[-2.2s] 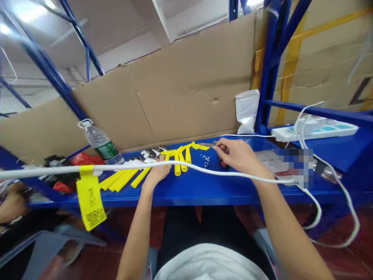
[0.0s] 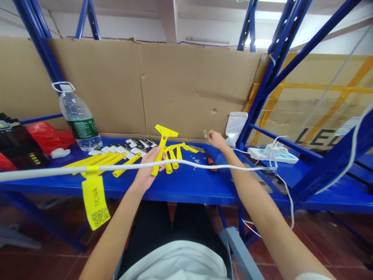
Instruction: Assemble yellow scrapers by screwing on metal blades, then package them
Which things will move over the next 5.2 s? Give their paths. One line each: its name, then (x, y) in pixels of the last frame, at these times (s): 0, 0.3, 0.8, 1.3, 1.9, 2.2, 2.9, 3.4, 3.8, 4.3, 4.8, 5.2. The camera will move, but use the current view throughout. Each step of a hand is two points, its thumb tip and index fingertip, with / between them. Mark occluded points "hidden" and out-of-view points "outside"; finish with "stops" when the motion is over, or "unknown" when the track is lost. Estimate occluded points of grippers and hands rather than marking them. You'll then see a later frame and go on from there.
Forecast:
yellow scraper handle: (161, 149) (164, 156) (163, 172) (161, 176) (161, 178) (160, 174) (159, 173) (159, 174) (159, 174) (160, 180) stops
metal scraper blade: (206, 134) (196, 130) (175, 149) (173, 152) (172, 155) (168, 152) (164, 150) (165, 150) (167, 151) (172, 156) (171, 158) hidden
yellow clamp plate: (191, 149) (191, 149) (191, 149) (191, 149) (191, 149) (191, 149) (189, 148) (192, 139) (196, 126) (183, 139) (174, 156) (172, 159)
left hand: (162, 147)/(165, 149) (169, 153)/(168, 152) (176, 157)/(172, 160) (175, 157)/(171, 164) (176, 158)/(172, 165) (173, 153)/(169, 160) (169, 151)/(164, 158) (170, 152)/(165, 160) (171, 152)/(168, 159) (177, 158)/(173, 164) (178, 162)/(173, 166) (181, 162)/(175, 165)
right hand: (203, 137)/(205, 137) (194, 126)/(197, 133) (172, 150)/(179, 153) (170, 152)/(177, 156) (169, 156)/(179, 161) (183, 140)/(186, 145) (192, 150)/(193, 151) (192, 140)/(195, 141) (195, 123)/(198, 126) (182, 133)/(183, 137) (170, 151)/(171, 155) (169, 157)/(169, 156)

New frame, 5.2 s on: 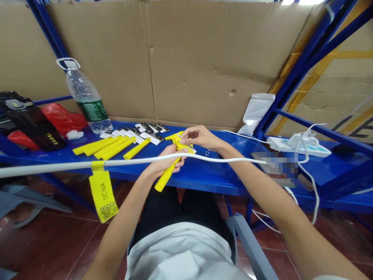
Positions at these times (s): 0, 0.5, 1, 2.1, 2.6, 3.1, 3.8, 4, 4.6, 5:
metal scraper blade: hidden hidden hidden (186, 140) (186, 140) (184, 138) (184, 138) (184, 138) (187, 137) (182, 133)
left hand: (193, 149)/(186, 152) (192, 146)/(185, 151) (193, 149)/(185, 154) (191, 148)/(187, 148) (190, 147)/(185, 152) (189, 147)/(185, 154) (188, 147)/(185, 154) (188, 147)/(186, 155) (192, 144)/(184, 155) (185, 142)/(177, 154)
right hand: (180, 143)/(180, 141) (180, 140)/(181, 139) (179, 140)/(181, 138) (182, 140)/(180, 136) (183, 139)/(180, 138) (182, 140)/(189, 140) (182, 140)/(186, 139) (180, 142)/(182, 143) (181, 141)/(187, 140) (200, 135)/(201, 135)

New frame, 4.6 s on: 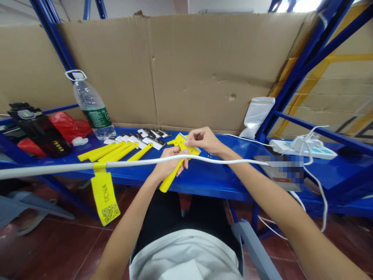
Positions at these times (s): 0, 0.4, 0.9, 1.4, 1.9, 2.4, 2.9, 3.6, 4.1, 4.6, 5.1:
metal scraper blade: (189, 142) (184, 138) (182, 137) (184, 137) (183, 137) (182, 140) hidden hidden (183, 137) (183, 138) (186, 143)
small metal nut: hidden hidden hidden hidden (209, 143) (187, 132) (184, 147) (184, 144) (188, 147) (188, 147) hidden
small metal nut: hidden hidden hidden hidden hidden hidden hidden hidden hidden (205, 156) (196, 136)
left hand: (194, 149)/(186, 160) (187, 147)/(179, 158) (186, 146)/(180, 156) (188, 145)/(182, 155) (187, 144)/(180, 155) (186, 145)/(182, 153) (187, 146)/(183, 152) (186, 144)/(182, 152) (187, 144)/(181, 154) (188, 144)/(182, 155) (188, 148)/(184, 156)
right hand: (183, 146)/(189, 145) (201, 140)/(203, 139) (215, 154)/(212, 153) (214, 153)/(213, 152) (207, 145)/(210, 145) (189, 138)/(191, 138) (183, 150)/(186, 149) (183, 148)/(185, 143) (205, 156)/(204, 153) (206, 165)/(207, 162) (195, 138)/(197, 137)

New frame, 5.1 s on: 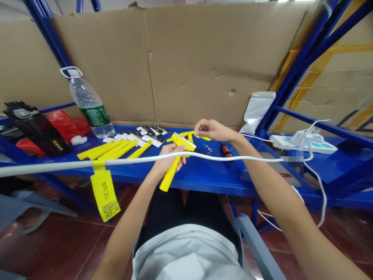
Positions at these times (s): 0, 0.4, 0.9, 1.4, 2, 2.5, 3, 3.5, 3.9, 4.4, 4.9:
yellow scraper handle: (174, 166) (175, 167) (175, 168) (175, 167) (179, 154) (183, 151) (172, 153) (168, 152) (170, 153) (172, 153) (175, 155)
metal scraper blade: (185, 140) hidden hidden hidden hidden hidden (179, 123) (177, 123) (179, 124) (183, 126) (188, 129)
small metal nut: (195, 132) (182, 143) (181, 143) (181, 141) hidden hidden hidden hidden hidden hidden hidden
left hand: (188, 145)/(183, 153) (191, 149)/(186, 160) (193, 150)/(188, 164) (190, 148)/(186, 158) (185, 154)/(187, 138) (184, 155)/(195, 147) (179, 139)/(171, 134) (171, 140)/(166, 134) (172, 143)/(168, 135) (175, 141)/(171, 134) (182, 141)/(178, 133)
right hand: (194, 135)/(196, 134) (181, 144)/(184, 144) (180, 145)/(183, 142) (181, 141)/(181, 145) (182, 137)/(187, 142) (184, 137)/(187, 140) (200, 138)/(199, 139) (215, 156)/(210, 158) (213, 155)/(208, 157) (214, 157)/(211, 161) (213, 158)/(212, 162)

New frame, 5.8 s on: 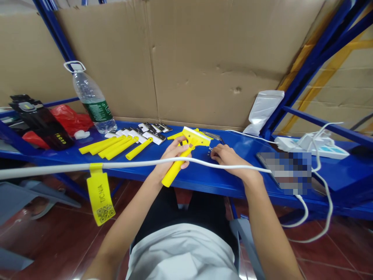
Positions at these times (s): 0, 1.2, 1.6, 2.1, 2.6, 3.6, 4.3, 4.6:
small metal screw: hidden hidden (209, 158) (219, 133) (217, 138) (205, 145) stops
right hand: (214, 156)/(212, 160) (209, 159)/(208, 162) (209, 158)/(210, 162) (223, 137)/(217, 135) (221, 138)/(220, 139) (203, 149)/(206, 147) (204, 149)/(208, 147) (201, 151)/(211, 145)

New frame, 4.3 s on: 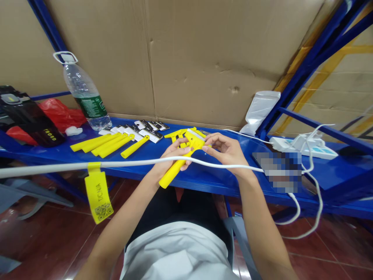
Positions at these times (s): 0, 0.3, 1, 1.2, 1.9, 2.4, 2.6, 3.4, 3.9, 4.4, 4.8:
metal scraper blade: (197, 135) (199, 138) (189, 129) (189, 129) (191, 130) (191, 131) (191, 130) (199, 136) (200, 139) hidden hidden
small metal screw: (203, 145) (202, 145) (195, 135) (195, 135) (196, 136) (196, 137) (197, 137) hidden hidden hidden hidden
small metal screw: hidden hidden hidden hidden (214, 158) (218, 138) (224, 131) (206, 140) (196, 144) stops
left hand: (192, 149)/(187, 141) (192, 149)/(187, 141) (184, 142)/(178, 134) (184, 142)/(179, 134) (185, 143)/(179, 136) (185, 143)/(179, 136) (185, 143)/(181, 136) (194, 149)/(188, 142) (199, 152)/(192, 146) stops
right hand: (202, 148)/(206, 146) (199, 150)/(208, 144) (214, 153)/(206, 151) (214, 153)/(208, 153) (216, 157)/(216, 161) (220, 138)/(218, 140) (228, 133)/(224, 134) (210, 141)/(207, 142) (199, 143)/(198, 144) (199, 144)/(200, 145) (199, 145)/(201, 146)

